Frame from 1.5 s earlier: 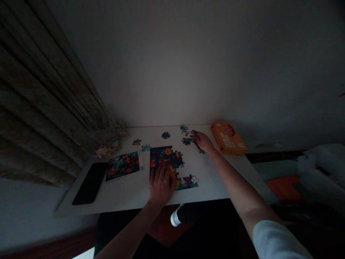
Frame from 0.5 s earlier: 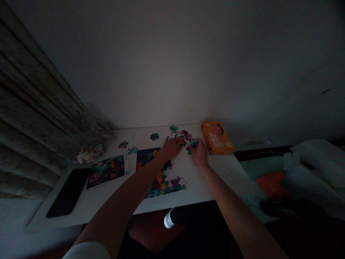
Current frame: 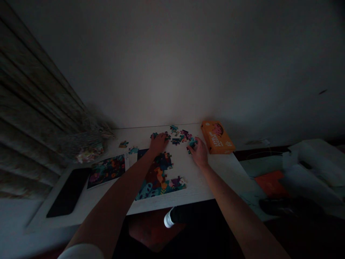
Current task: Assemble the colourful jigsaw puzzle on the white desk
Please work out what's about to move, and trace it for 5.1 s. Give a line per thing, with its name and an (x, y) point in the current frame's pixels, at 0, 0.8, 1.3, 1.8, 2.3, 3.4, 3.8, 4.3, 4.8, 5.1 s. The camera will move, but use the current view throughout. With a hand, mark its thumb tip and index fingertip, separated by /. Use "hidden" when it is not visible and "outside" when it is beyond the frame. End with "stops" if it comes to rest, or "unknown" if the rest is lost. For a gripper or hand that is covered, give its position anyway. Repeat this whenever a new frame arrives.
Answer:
left hand: (167, 140)/(168, 135) (183, 147)/(181, 144) (169, 138)/(167, 135) (164, 134)/(164, 133) (180, 146)/(181, 139) (166, 140)/(170, 137) (173, 143)/(176, 138) (167, 150)/(170, 146) (138, 152)/(141, 148) (129, 151)/(132, 147)
right hand: (189, 144)/(195, 138) (187, 145)/(191, 141) (187, 146)/(190, 142) (186, 148)/(187, 144) (192, 146)/(190, 142) (197, 147)/(193, 142) (202, 145)/(199, 142) (194, 145)/(195, 141) (190, 146)/(190, 142) (190, 145)/(190, 143)

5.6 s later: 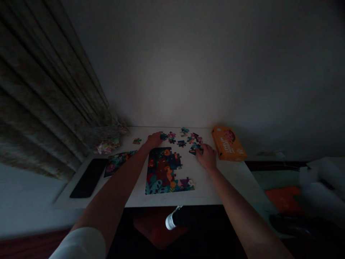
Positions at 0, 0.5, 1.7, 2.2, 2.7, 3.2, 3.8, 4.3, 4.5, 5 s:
dark teal patterned puzzle piece: (198, 147) (199, 147) hidden (204, 151) stops
blue multicoloured puzzle piece: (163, 136) (158, 131) (167, 156) (178, 166) (179, 169) stops
left hand: (162, 140)/(163, 132) (159, 140)/(159, 129) (162, 163)/(165, 153) (174, 174)/(178, 166) (175, 187)/(175, 179) (175, 187)/(176, 178) (176, 185)/(176, 178) (181, 184)/(182, 173) (182, 186)/(184, 173) (180, 191)/(183, 177)
right hand: (198, 149)/(200, 145) (197, 148)/(200, 144) (199, 147)/(202, 146) (180, 168)/(177, 162) (180, 170)/(178, 166) (180, 170)/(176, 167) (180, 172)/(176, 168) (185, 176)/(183, 169) (186, 182)/(185, 171) (189, 176)/(187, 171)

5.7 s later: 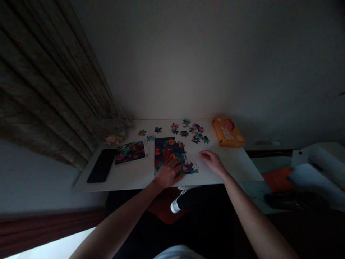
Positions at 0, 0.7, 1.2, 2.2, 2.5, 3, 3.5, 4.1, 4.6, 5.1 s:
teal floral corner puzzle piece: (185, 124) (185, 124) (185, 124) (186, 123) (184, 124) (189, 141) (199, 160) (200, 165) stops
left hand: (184, 174)/(182, 168) (169, 156)/(170, 156) (177, 139)/(177, 134) (186, 126)/(185, 122) (184, 127)/(182, 122) (189, 144)/(187, 140) (195, 163)/(197, 158) (194, 181)/(195, 169) (193, 179)/(196, 170) (190, 172)/(192, 166)
right hand: (201, 155)/(199, 155) (199, 154)/(198, 152) (201, 150)/(204, 145) (196, 142)/(199, 137) (196, 142)/(198, 137) (201, 139)/(202, 138) (200, 163)/(198, 159) (201, 167)/(200, 165) (198, 167)/(199, 166) (197, 167)/(199, 164)

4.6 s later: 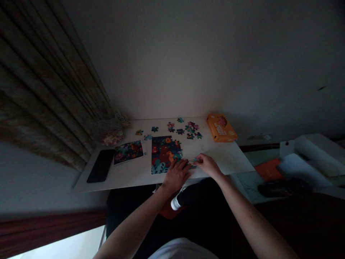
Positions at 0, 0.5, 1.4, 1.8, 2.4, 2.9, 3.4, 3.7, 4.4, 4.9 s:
light turquoise puzzle piece: (148, 137) (148, 137) (148, 137) (148, 137) (147, 135) (185, 150) (195, 151) (194, 153) (193, 153) (186, 153)
left hand: (190, 174)/(192, 165) (187, 167)/(189, 161) (167, 157)/(169, 150) (157, 145)/(159, 140) (146, 138)/(147, 132) (182, 151)/(183, 149) (190, 159)/(193, 154) (192, 171)/(195, 166) (191, 171)/(194, 167) (184, 172)/(186, 166)
right hand: (194, 162)/(195, 161) (193, 162)/(196, 159) (183, 148)/(184, 148) (189, 145)/(189, 146) (197, 148)/(197, 149) (196, 150)/(195, 148) (197, 151)/(196, 151) (195, 153)/(194, 152) (194, 153)/(194, 152) (186, 155)/(185, 152)

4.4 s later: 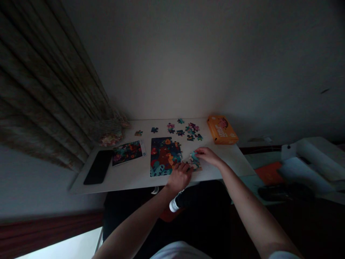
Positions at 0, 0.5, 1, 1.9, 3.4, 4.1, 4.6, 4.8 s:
navy puzzle piece: (181, 132) (181, 132) (181, 132) (181, 132) (180, 133) (198, 131) (199, 139) (200, 139)
light turquoise puzzle piece: (193, 155) (186, 156) stops
left hand: (191, 174)/(194, 169) (184, 175)/(186, 169) (184, 175)/(185, 168) (160, 155)/(160, 150) (158, 155)/(160, 150) (158, 154)/(160, 151) (158, 154)/(161, 152) (158, 151)/(159, 152)
right hand: (194, 155)/(194, 155) (186, 157)/(185, 154) (186, 160)/(183, 157) (185, 165)/(180, 163) (181, 136)/(177, 131) (197, 130)/(198, 129) (199, 140)/(200, 139) (200, 140)/(199, 139)

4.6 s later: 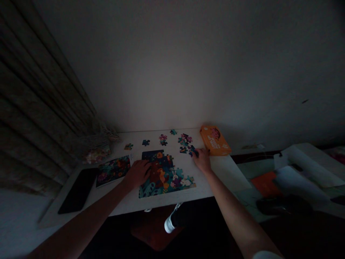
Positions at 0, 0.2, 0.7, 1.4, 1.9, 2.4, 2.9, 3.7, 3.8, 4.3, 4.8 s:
dark blue edge puzzle piece: (146, 142) (146, 142) (146, 142) (147, 143) (158, 147) (171, 163) (175, 152) (167, 153) stops
left hand: (149, 170)/(152, 166) (150, 166)/(150, 167) (127, 148)/(126, 145) (149, 145)/(148, 140) (159, 148)/(154, 148) (175, 165)/(168, 162) (172, 173)/(171, 164) (171, 172)/(170, 163) (170, 172)/(170, 163) (170, 169)/(171, 162) (172, 165)/(171, 155)
right hand: (193, 152)/(193, 151) (193, 152)/(193, 151) (189, 154)/(193, 150) (189, 153)/(193, 150) (192, 151)/(194, 149) (173, 163)/(173, 163) (175, 153)/(175, 149) (169, 153)/(166, 150) (169, 153)/(166, 151) (186, 156)/(184, 155) (191, 156)/(192, 151)

